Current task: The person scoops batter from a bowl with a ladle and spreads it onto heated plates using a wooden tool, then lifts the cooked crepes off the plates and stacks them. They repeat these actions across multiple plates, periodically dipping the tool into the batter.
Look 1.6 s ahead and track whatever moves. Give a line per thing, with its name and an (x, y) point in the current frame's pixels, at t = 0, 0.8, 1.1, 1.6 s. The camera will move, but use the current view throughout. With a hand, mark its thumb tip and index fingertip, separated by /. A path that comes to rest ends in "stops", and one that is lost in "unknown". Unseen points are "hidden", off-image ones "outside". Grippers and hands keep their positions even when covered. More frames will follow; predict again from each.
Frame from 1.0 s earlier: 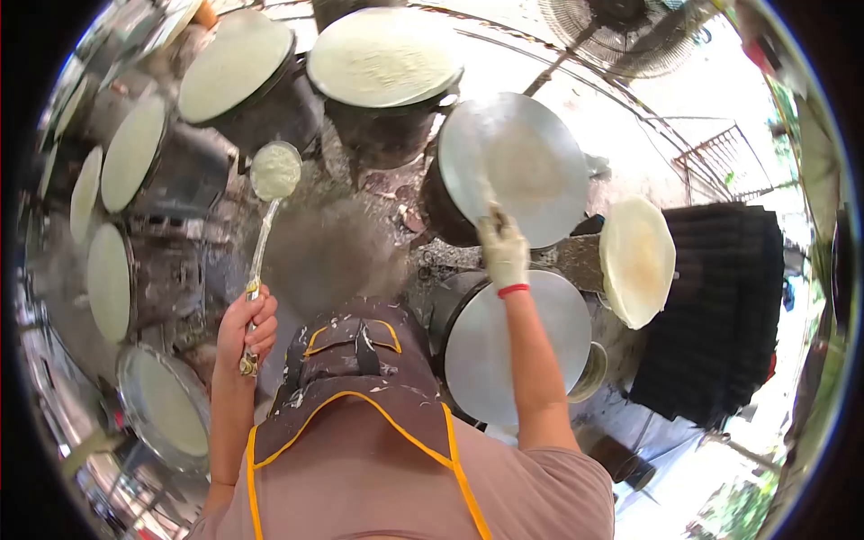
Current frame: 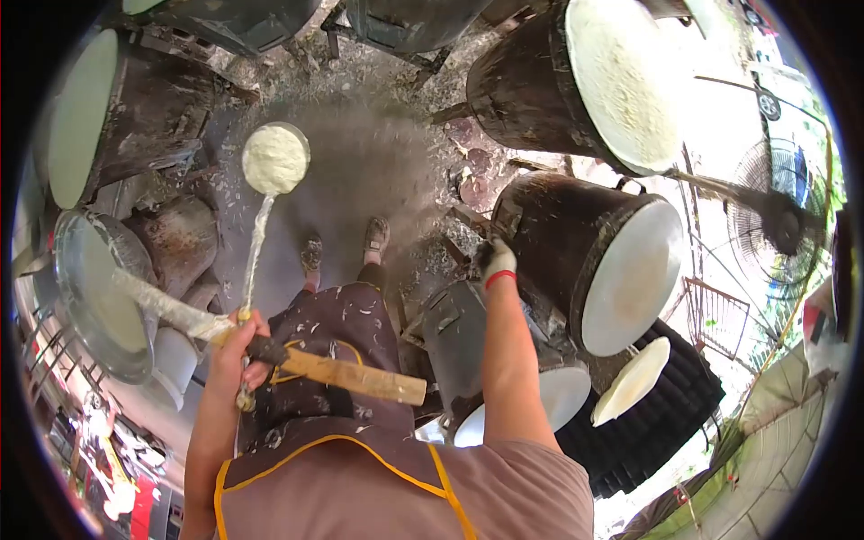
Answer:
metal ladle filled with batter: (266, 207) (314, 179) (312, 178) (188, 230)
long wooden spatula: (263, 348) (309, 316) (307, 312) (242, 357)
left hand: (249, 320)/(257, 324) (291, 288)/(301, 288) (289, 286)/(298, 284) (232, 340)/(246, 346)
right hand: (494, 235)/(489, 236) (516, 226)/(515, 219) (515, 226)/(514, 220) (284, 324)/(262, 288)

